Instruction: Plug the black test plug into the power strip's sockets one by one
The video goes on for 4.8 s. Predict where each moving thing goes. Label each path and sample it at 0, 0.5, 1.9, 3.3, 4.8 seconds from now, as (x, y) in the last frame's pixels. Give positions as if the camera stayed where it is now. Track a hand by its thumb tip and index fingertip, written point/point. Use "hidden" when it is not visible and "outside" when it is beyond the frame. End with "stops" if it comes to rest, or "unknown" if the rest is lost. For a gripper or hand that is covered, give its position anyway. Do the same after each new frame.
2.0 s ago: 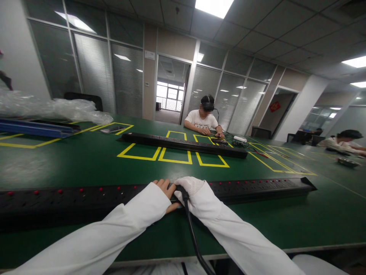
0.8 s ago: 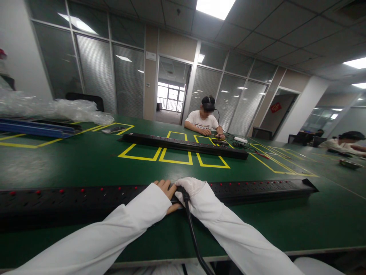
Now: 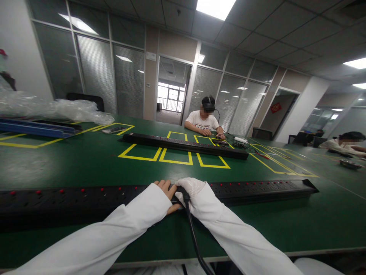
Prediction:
black test plug with cable: (183, 192) (183, 192) (196, 181) (197, 192) (189, 202)
long black power strip with red buttons: (177, 199) (177, 199) (178, 197) (180, 199) (180, 208)
left hand: (179, 203)/(175, 187) (179, 203)/(175, 187) (179, 204)/(179, 181) (194, 203)/(189, 183) (184, 211)/(179, 191)
right hand: (176, 194)/(175, 184) (177, 193)/(176, 183) (192, 181)/(192, 174) (196, 194)/(191, 178) (186, 206)/(185, 193)

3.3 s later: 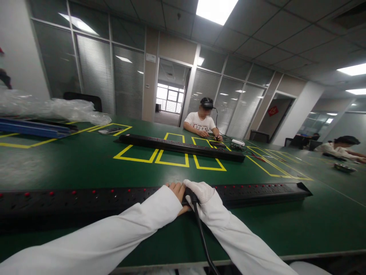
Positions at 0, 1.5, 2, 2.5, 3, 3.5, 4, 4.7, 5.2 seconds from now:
black test plug with cable: (191, 195) (182, 205) (181, 205) (184, 201) (178, 204) (171, 207) stops
long black power strip with red buttons: (174, 201) (174, 211) (174, 211) (177, 207) (172, 210) (166, 213) stops
left hand: (188, 205)/(184, 185) (178, 214)/(174, 193) (176, 215)/(174, 191) (178, 212)/(178, 200) (170, 213)/(171, 199) (165, 218)/(169, 195) stops
right hand: (190, 197)/(186, 181) (178, 208)/(178, 195) (182, 207)/(177, 191) (185, 206)/(179, 190) (175, 204)/(171, 190) (180, 214)/(172, 194) (175, 214)/(172, 193) (172, 211)/(171, 192) (171, 211)/(169, 193)

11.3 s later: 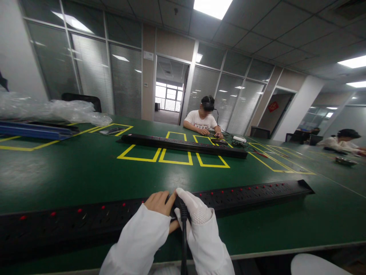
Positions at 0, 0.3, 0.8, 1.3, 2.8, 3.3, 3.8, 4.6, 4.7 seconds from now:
black test plug with cable: (181, 205) (181, 205) (181, 204) (181, 203) (184, 202) (191, 198) (202, 195) (193, 202) (195, 202)
left hand: (173, 214)/(176, 191) (175, 215)/(176, 191) (175, 214)/(176, 191) (175, 214)/(176, 191) (176, 214)/(177, 191) (180, 215)/(176, 191) (184, 217)/(178, 189) (186, 214)/(186, 189) (187, 214)/(186, 189)
right hand: (182, 210)/(179, 191) (181, 210)/(179, 191) (179, 207)/(179, 190) (180, 207)/(180, 190) (181, 204)/(183, 187) (189, 197)/(191, 184) (206, 195)/(205, 185) (195, 204)/(191, 189) (194, 205)/(192, 190)

